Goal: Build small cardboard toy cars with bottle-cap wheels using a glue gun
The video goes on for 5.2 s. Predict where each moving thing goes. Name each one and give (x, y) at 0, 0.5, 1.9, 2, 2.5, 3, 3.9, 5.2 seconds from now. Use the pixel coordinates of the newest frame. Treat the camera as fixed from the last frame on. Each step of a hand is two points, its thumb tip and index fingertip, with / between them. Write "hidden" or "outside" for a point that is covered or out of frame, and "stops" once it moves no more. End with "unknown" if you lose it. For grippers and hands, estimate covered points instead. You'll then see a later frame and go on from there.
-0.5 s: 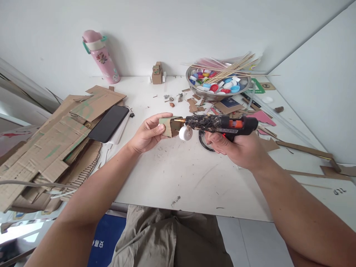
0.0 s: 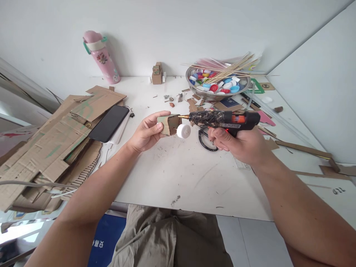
black and orange hot glue gun: (220, 125) (219, 126) (211, 133) (211, 133) (209, 136) (208, 138) stops
left hand: (165, 125)/(170, 115) (173, 126)/(167, 110) (167, 125)/(172, 120) (167, 124)/(172, 121) (166, 124)/(171, 120) (164, 122)/(169, 118) (166, 122)/(167, 117) (169, 124)/(172, 120)

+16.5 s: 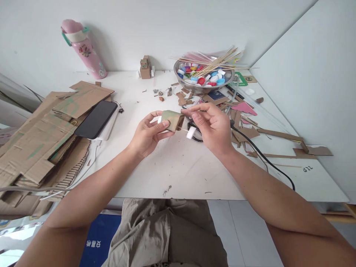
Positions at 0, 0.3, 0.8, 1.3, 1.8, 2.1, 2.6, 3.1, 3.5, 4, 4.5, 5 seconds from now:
small cardboard toy car with white cap wheels: (173, 122) (172, 121) (172, 121) (170, 120) (173, 125) (171, 126) (172, 126) (168, 127) stops
left hand: (172, 122)/(161, 116) (170, 119)/(165, 115) (167, 119)/(167, 115) (168, 119)/(165, 114) (174, 126)/(165, 116) (172, 128)/(164, 117) (175, 127)/(164, 119) (167, 124)/(161, 124) (168, 135)/(168, 122) stops
right hand: (191, 112)/(183, 113) (208, 100)/(201, 103) (189, 113)/(186, 117) (176, 133)/(170, 120) (174, 132)/(170, 126) (171, 135)/(167, 125) (169, 133)/(166, 125) (162, 133)/(163, 125) (165, 133)/(162, 124) (169, 128)/(160, 121) (168, 123)/(163, 123) (173, 119)/(167, 116)

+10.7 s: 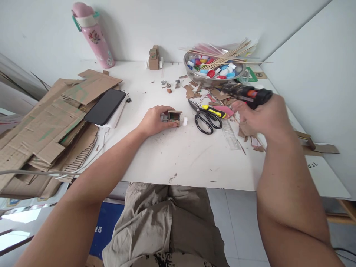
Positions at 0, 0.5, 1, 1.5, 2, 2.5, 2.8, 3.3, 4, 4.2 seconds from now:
black and orange hot glue gun: (245, 93) (241, 122) (236, 125) (241, 127) stops
right hand: (217, 106)/(236, 109) (234, 134)/(243, 125) (233, 121)/(227, 113) (176, 123)/(167, 113) (176, 122)/(167, 117) (176, 122)/(168, 119) stops

